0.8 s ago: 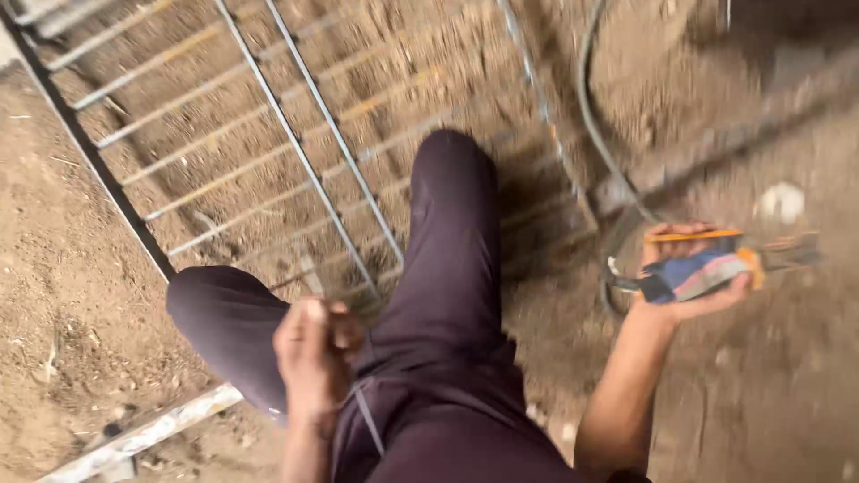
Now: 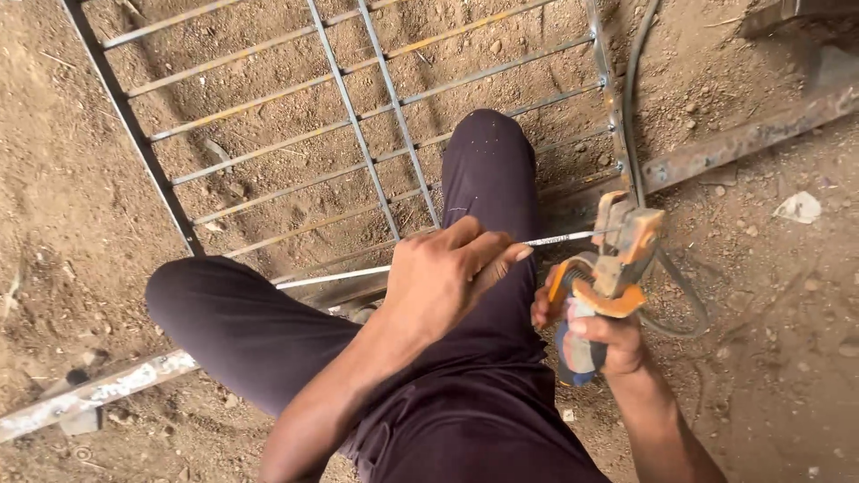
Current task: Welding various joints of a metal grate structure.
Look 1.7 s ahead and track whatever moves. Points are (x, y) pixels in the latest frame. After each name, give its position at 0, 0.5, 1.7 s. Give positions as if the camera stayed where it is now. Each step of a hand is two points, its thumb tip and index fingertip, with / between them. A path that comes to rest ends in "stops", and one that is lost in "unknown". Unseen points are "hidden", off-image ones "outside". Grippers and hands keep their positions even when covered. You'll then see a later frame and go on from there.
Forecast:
orange and blue electrode holder: (600, 288) (576, 294) (806, 468)
gray welding rod: (436, 260) (363, 284) hidden
left hand: (521, 255)/(504, 245) (482, 264)/(472, 250) (364, 220)/(352, 192)
right hand: (583, 323)/(556, 274) (564, 330)/(539, 296) (747, 431)/(812, 445)

